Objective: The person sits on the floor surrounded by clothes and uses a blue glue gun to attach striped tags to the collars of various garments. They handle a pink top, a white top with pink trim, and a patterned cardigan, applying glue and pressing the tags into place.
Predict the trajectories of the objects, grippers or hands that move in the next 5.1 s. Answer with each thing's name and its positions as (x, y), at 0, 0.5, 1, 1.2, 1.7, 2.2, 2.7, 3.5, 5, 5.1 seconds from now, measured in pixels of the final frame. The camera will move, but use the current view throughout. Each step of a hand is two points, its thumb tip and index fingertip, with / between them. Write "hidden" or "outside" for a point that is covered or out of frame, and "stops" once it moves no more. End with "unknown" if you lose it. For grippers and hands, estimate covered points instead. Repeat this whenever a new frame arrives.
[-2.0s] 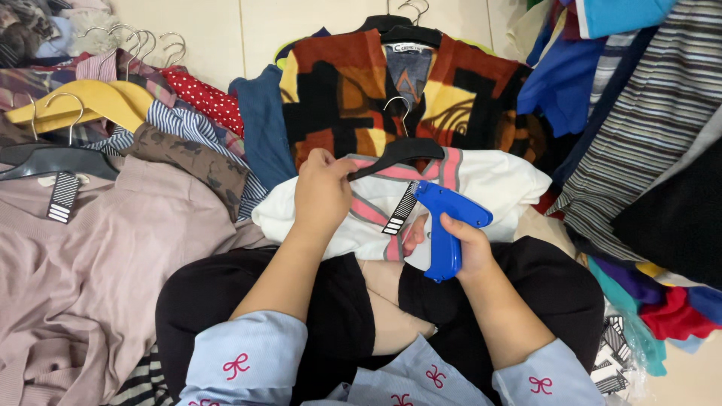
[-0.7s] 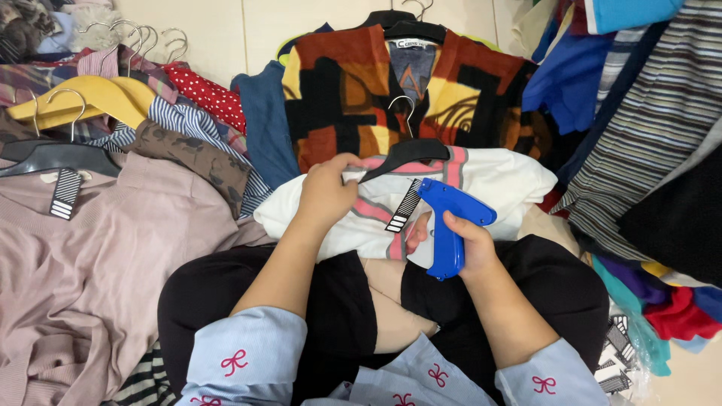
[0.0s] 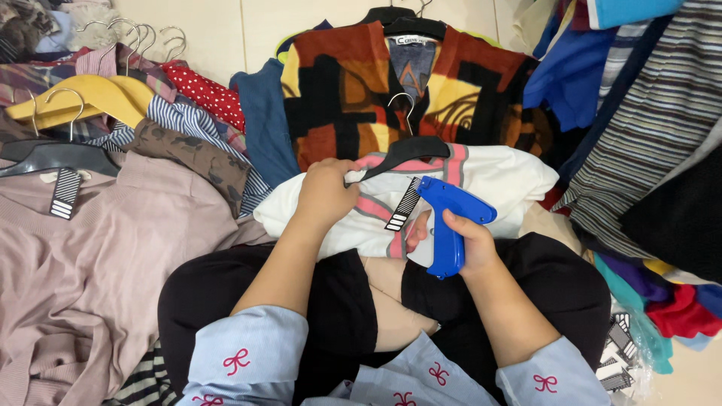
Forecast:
left hand: (356, 192)/(357, 175) (350, 175)/(341, 173) (340, 158)/(335, 173) (348, 169)/(338, 178) (351, 176)/(352, 162) (342, 164)/(343, 163) (319, 149)/(324, 145) (350, 171)/(348, 168) (346, 209)/(351, 185) (349, 205)/(349, 181)
right hand: (446, 217)/(424, 237) (444, 220)/(422, 236) (444, 219)/(424, 230) (445, 216)/(423, 233) (445, 219)/(423, 231) (445, 218)/(423, 238) (446, 216)/(424, 233) (443, 219)/(419, 230) (435, 214)/(419, 202) (435, 215)/(420, 205)

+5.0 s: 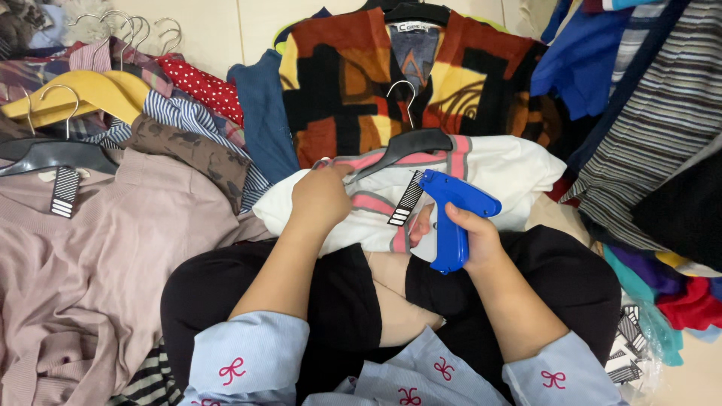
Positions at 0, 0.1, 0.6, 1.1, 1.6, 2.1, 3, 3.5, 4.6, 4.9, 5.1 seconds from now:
left hand: (347, 205)/(353, 180) (350, 201)/(350, 176) (349, 198)/(345, 181) (350, 180)/(349, 179) (357, 163)/(361, 165) (357, 168)/(363, 170) (350, 170)/(349, 168) (359, 174)/(355, 171) (346, 169)/(347, 160) (346, 213)/(353, 180) (357, 211)/(358, 186)
right hand: (439, 209)/(423, 197) (439, 210)/(423, 199) (445, 212)/(421, 217) (449, 209)/(422, 211) (447, 213)/(420, 212) (449, 211)/(423, 219) (444, 217)/(424, 218) (440, 216)/(423, 205) (450, 214)/(419, 227) (448, 214)/(420, 198) (446, 214)/(418, 196)

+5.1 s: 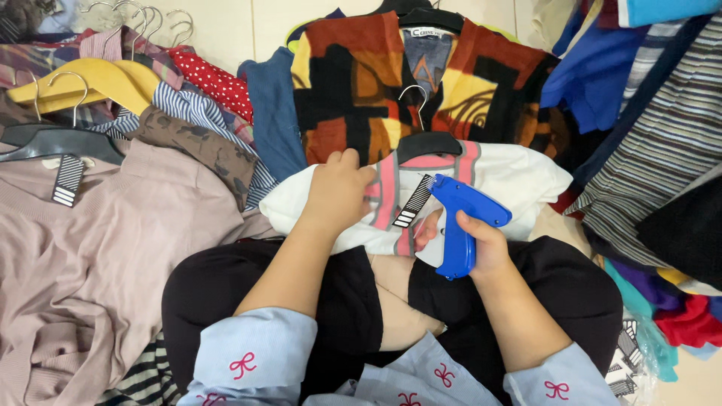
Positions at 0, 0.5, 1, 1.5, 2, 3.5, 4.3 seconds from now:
blue tagging gun: (460, 217) (462, 215) (459, 218) (451, 225) (451, 224) (450, 222) (444, 219)
black and white striped tag: (414, 202) (414, 200) (407, 207) (397, 222) (397, 222) (396, 219) (396, 227)
left hand: (366, 213)/(369, 187) (347, 155)/(360, 141) (379, 192)/(384, 163) (387, 202)/(390, 167) (391, 201)/(399, 183) (391, 195)/(409, 190) (392, 188)/(408, 183)
right hand: (458, 220)/(430, 201) (451, 217)/(432, 206) (458, 228)/(425, 204) (453, 233)/(412, 210) (456, 232)/(413, 211) (454, 223)/(412, 225) (445, 215)/(408, 241)

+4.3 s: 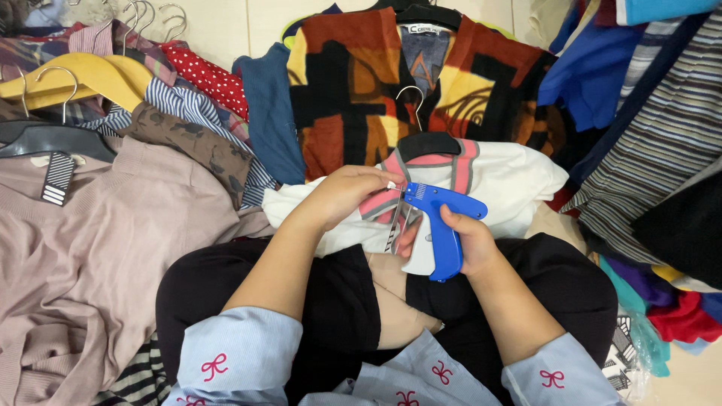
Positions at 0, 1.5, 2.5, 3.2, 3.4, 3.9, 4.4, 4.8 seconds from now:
black and white striped tag: (394, 226) (390, 211) (390, 211) (390, 211) (388, 212) (387, 214) (389, 226) (395, 225)
left hand: (391, 187)/(406, 181) (387, 191)/(397, 174) (385, 191)/(395, 183) (383, 190)/(395, 183) (384, 190)/(395, 184) (384, 191)/(395, 185) (396, 203)/(403, 188) (398, 204)/(389, 158)
right hand: (444, 214)/(406, 240) (435, 215)/(411, 225) (441, 210)/(417, 225) (444, 208)/(417, 216) (442, 212)/(413, 228) (448, 210)/(408, 247) (444, 208)/(404, 239) (444, 208)/(408, 226)

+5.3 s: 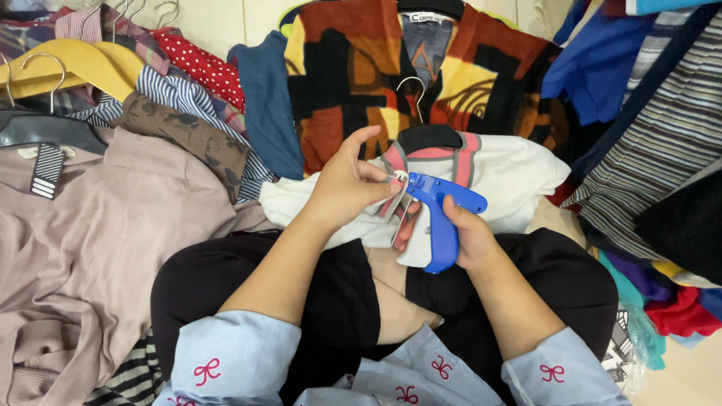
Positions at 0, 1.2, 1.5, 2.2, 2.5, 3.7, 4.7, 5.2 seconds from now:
left hand: (401, 198)/(380, 138) (406, 194)/(404, 170) (409, 194)/(407, 175) (412, 201)/(411, 181) (412, 199)/(411, 179) (382, 163)/(383, 153) (388, 175)/(388, 158) (409, 192)/(415, 179)
right hand: (447, 202)/(407, 218) (449, 207)/(411, 223) (450, 206)/(413, 222) (454, 208)/(423, 230) (455, 206)/(427, 230) (459, 194)/(420, 214) stops

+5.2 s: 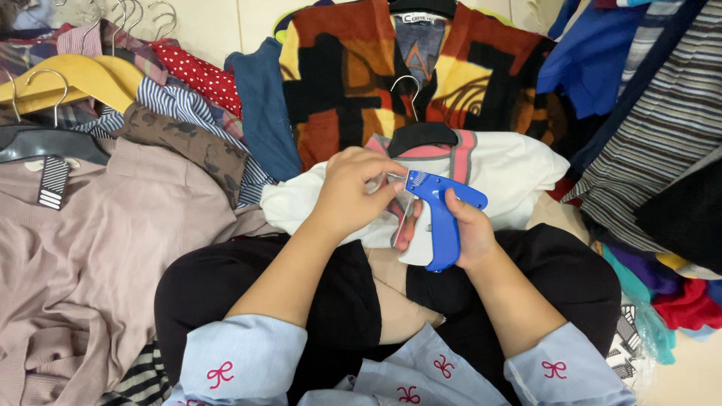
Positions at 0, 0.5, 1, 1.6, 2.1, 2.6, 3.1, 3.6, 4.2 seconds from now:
left hand: (402, 192)/(407, 179) (405, 205)/(411, 165) (391, 196)/(402, 169) (403, 199)/(399, 179) (400, 195)/(407, 184) (397, 195)/(403, 188) (399, 205)/(399, 194) (396, 206)/(396, 197) (404, 203)/(399, 187)

